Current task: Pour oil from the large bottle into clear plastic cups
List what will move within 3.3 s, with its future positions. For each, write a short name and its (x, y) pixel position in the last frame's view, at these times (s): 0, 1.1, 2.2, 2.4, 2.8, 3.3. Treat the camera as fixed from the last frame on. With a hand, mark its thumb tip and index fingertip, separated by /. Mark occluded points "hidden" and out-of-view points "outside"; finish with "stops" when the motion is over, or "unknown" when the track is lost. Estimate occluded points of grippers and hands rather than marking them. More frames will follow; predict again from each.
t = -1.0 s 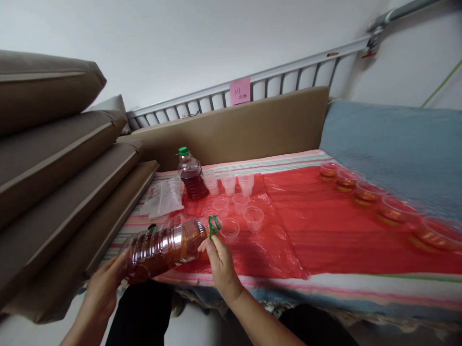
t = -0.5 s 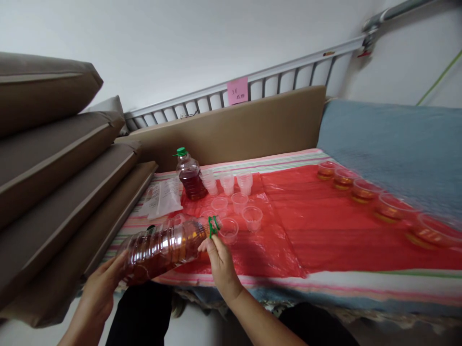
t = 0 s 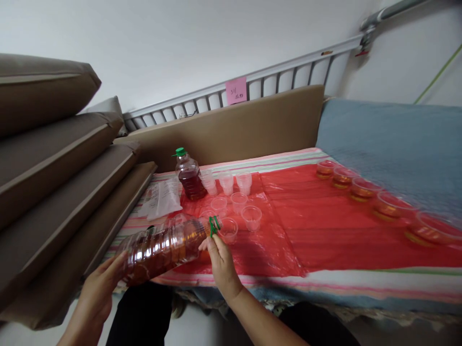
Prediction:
large open oil bottle with green handle: (166, 250) (166, 249) (164, 250) (164, 250) (166, 250) (171, 238)
left hand: (129, 253)/(130, 252) (128, 251)/(127, 249) (126, 252)/(126, 251) (126, 252)/(126, 251) (125, 253)/(127, 251) (156, 240)/(164, 241)
right hand: (210, 236)/(202, 248) (210, 235)/(202, 248) (210, 235)/(202, 248) (210, 235)/(202, 248) (210, 235)/(202, 248) (182, 238)/(177, 254)

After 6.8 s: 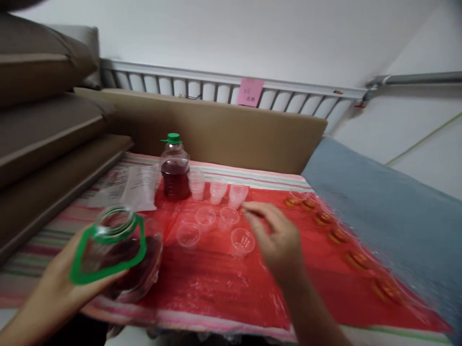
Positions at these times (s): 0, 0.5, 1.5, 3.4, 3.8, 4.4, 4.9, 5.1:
large open oil bottle with green handle: (126, 259) (117, 303) (152, 273) (86, 282) (89, 275) stops
left hand: (122, 259)/(110, 226) (122, 293)/(123, 229) (110, 269)/(136, 260) unknown
right hand: (252, 213)/(245, 206) (114, 323)/(107, 310) (194, 311)/(177, 334) (158, 258)/(146, 275) (159, 258)/(147, 273) (162, 255)/(151, 270) (166, 253)/(154, 268) (167, 253)/(155, 268)

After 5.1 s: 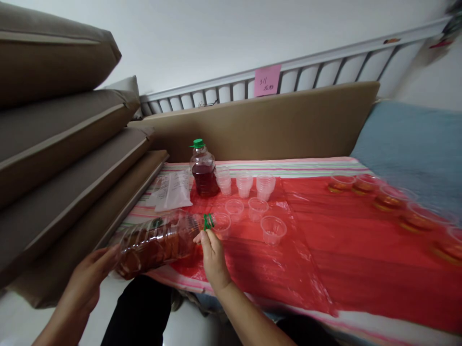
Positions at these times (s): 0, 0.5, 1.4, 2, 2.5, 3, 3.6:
large open oil bottle with green handle: (157, 245) (157, 245) (156, 245) (156, 245) (167, 236) (190, 229) (180, 240)
left hand: (123, 249)/(119, 247) (123, 250)/(119, 246) (120, 247)/(115, 245) (118, 247)/(116, 246) (130, 246)/(140, 247) unknown
right hand: (203, 229)/(196, 242) (204, 229)/(196, 241) (204, 229)/(197, 241) (204, 229)/(197, 241) (203, 218)/(196, 231) (214, 220)/(207, 234) (172, 246)/(166, 252)

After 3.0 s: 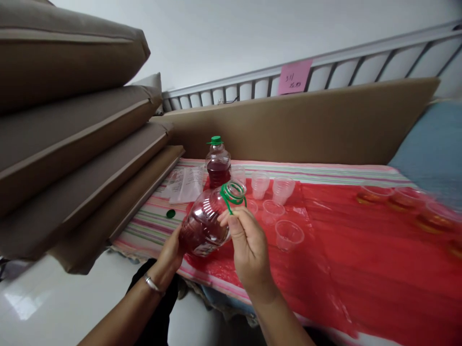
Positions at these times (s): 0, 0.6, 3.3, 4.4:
large open oil bottle with green handle: (208, 221) (195, 231) hidden (183, 235)
right hand: (232, 215)/(223, 228) (189, 235)/(183, 239) (322, 220)/(319, 213) (231, 237)/(228, 225)

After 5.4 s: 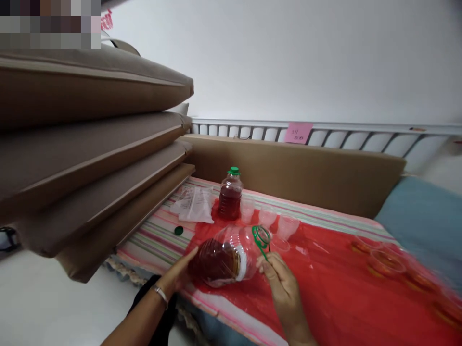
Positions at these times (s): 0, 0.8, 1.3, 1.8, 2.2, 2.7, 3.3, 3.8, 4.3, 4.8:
left hand: (200, 246)/(211, 252) (187, 240)/(189, 235) (182, 240)/(185, 239) (188, 244)/(187, 239) (188, 245)/(190, 241) (190, 245)/(190, 240) (190, 246)/(192, 241) (190, 244)/(191, 241) stops
right hand: (266, 261)/(261, 274) (276, 272)/(264, 279) (265, 272)/(252, 280) (277, 273)/(261, 280) (283, 273)/(266, 280) (285, 272)/(269, 279) (285, 271)/(268, 278) (283, 270)/(267, 277) (282, 269)/(267, 277) (279, 268)/(266, 276)

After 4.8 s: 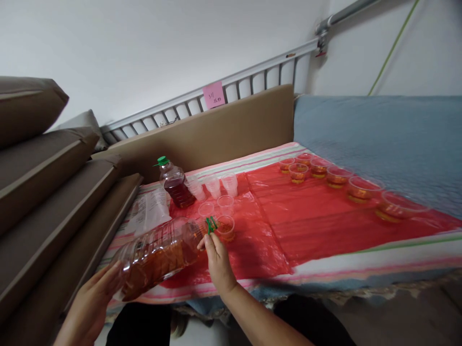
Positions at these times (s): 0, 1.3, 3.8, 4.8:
large open oil bottle with green handle: (161, 257) (179, 242) hidden (154, 252)
clear plastic cup: (224, 228) (224, 228) (304, 178) (274, 194)
clear plastic cup: (225, 204) (225, 204) (225, 204) (222, 229)
left hand: (122, 266)/(124, 261) (158, 246)/(160, 245) unknown
right hand: (207, 233)/(201, 247) (191, 239)/(184, 249) (313, 181)/(318, 179) (228, 234)/(226, 229)

